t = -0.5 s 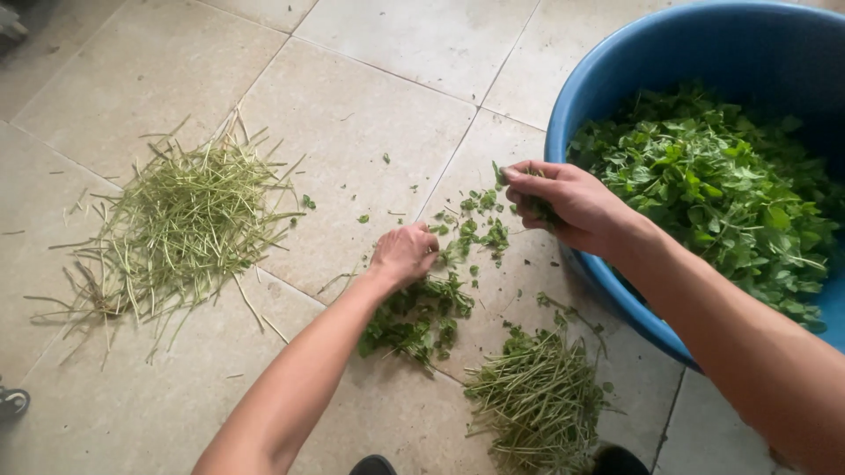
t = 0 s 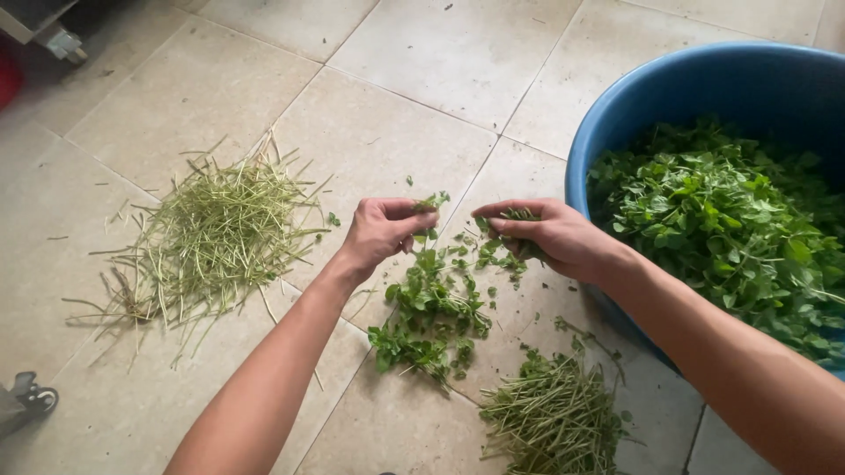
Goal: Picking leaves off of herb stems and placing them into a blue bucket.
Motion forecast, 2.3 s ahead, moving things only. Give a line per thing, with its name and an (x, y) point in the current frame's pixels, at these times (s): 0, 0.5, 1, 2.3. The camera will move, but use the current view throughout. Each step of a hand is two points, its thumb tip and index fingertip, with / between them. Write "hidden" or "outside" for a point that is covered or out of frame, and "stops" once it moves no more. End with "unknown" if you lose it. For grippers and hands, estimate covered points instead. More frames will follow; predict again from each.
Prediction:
small herb sprig: (430, 203) (455, 223) (466, 237) (468, 206)
left hand: (435, 221)/(433, 211) (454, 241)/(452, 224) (467, 235)/(464, 223) (465, 200)/(456, 191)
right hand: (493, 222)/(482, 213) (479, 206)/(467, 206) (463, 221)/(464, 219) (483, 207)/(468, 204)

